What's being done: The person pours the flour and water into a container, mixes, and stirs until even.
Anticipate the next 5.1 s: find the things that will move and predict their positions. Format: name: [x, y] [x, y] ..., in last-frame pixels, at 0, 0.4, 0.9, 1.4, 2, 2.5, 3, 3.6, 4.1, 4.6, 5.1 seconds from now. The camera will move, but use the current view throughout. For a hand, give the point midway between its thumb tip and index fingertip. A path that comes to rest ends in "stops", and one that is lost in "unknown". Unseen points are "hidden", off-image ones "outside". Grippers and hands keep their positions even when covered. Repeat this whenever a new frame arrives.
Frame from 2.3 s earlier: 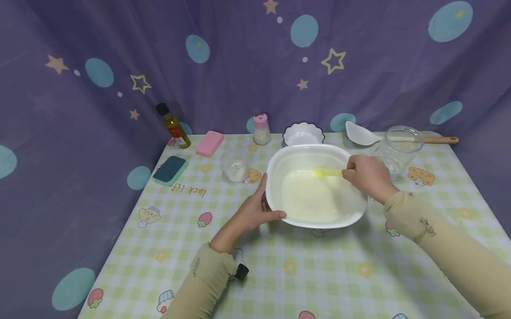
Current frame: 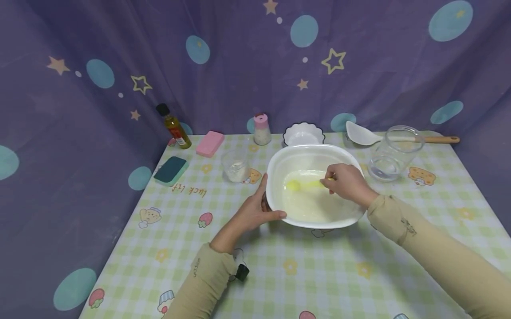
yellow plastic spoon: [311, 184] [330, 173] [351, 181] [346, 201] [309, 194] [323, 175] [347, 181] [345, 201] [314, 199] [317, 180] [342, 178]
right hand: [320, 183] [337, 173] [356, 179] [349, 194] [317, 192] [328, 176] [352, 179] [351, 195] [322, 197] [323, 181] [347, 178]

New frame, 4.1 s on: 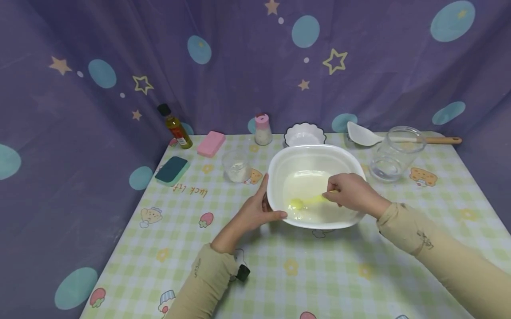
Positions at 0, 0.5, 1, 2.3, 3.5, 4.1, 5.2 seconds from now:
yellow plastic spoon: [315, 199] [318, 180] [343, 178] [312, 194] [354, 189] [328, 205] [337, 175]
right hand: [323, 197] [325, 182] [349, 179] [320, 192] [357, 187] [335, 201] [343, 176]

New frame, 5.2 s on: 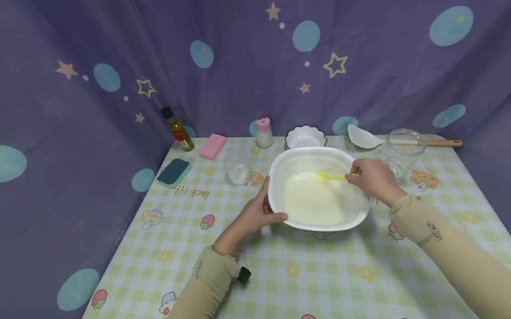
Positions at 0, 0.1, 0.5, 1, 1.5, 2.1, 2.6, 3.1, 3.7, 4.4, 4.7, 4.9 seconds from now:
yellow plastic spoon: [338, 177] [342, 178] [354, 188] [344, 205] [317, 201] [329, 178] [350, 183] [346, 203] [313, 200] [332, 178] [348, 181] [353, 186]
right hand: [344, 178] [348, 179] [360, 187] [351, 199] [326, 199] [335, 180] [356, 182] [352, 198] [321, 197] [338, 180] [353, 182] [359, 185]

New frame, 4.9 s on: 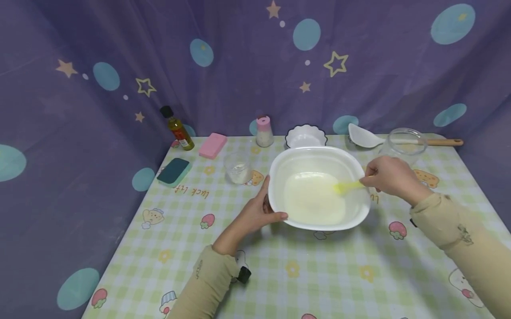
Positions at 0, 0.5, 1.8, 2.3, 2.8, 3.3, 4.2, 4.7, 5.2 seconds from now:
yellow plastic spoon: [354, 185] [349, 202] [329, 179] [349, 186] [347, 205] [317, 199] [345, 179] [326, 199] [328, 174]
right hand: [359, 185] [354, 196] [336, 181] [357, 186] [349, 198] [320, 191] [349, 173] [331, 190] [335, 175]

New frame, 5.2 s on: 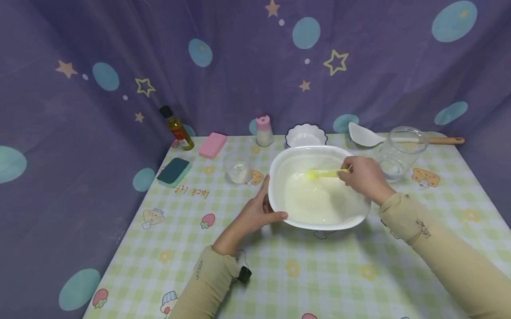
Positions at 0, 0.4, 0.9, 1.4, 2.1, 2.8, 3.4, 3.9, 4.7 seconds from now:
yellow plastic spoon: [328, 174] [353, 183] [320, 202] [323, 178] [354, 188] [319, 202] [331, 176] [354, 184] [332, 205]
right hand: [336, 174] [357, 180] [329, 195] [331, 179] [360, 186] [329, 197] [339, 177] [360, 181] [340, 199]

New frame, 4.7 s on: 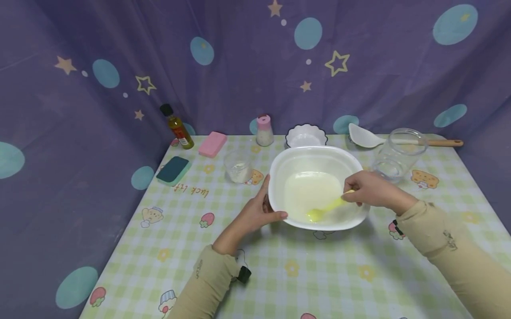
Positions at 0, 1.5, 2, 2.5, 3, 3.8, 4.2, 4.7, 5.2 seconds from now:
yellow plastic spoon: [332, 206] [349, 182] [356, 179] [354, 172] [362, 175] [415, 180] [402, 206] [395, 212] [395, 213]
right hand: [340, 199] [354, 180] [360, 175] [374, 175] [386, 179] [437, 193] [415, 219] [408, 236] [402, 210]

